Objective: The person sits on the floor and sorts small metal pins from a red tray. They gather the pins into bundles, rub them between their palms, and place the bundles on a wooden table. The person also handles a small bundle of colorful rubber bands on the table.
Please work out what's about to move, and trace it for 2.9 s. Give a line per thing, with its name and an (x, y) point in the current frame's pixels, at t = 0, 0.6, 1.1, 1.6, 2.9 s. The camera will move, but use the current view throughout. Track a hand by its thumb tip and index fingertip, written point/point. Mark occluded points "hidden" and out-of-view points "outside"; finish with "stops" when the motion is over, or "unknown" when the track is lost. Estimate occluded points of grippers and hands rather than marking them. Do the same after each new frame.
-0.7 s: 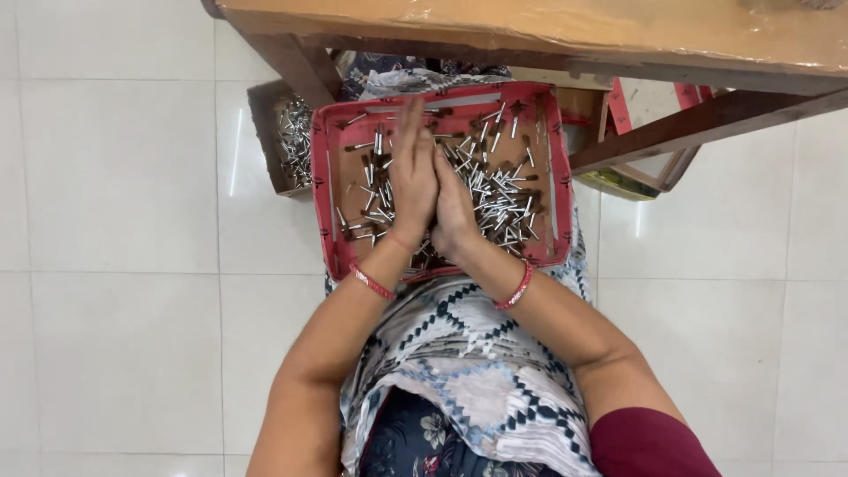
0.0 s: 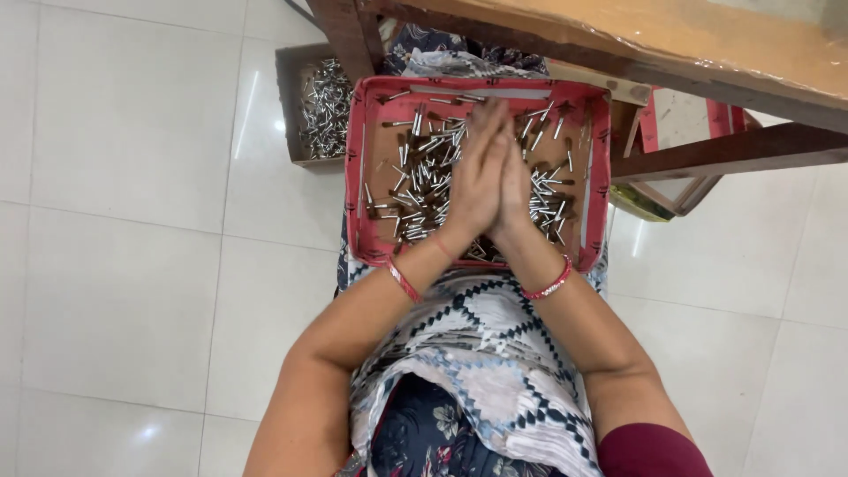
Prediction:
left hand: (495, 127)/(495, 92) (483, 121)/(487, 86) (484, 122)/(484, 85) (488, 119)/(487, 83) (480, 180)/(478, 156)
right hand: (510, 129)/(483, 112) (502, 128)/(471, 124) (497, 132)/(471, 121) (502, 131)/(473, 117) (529, 140)/(512, 118)

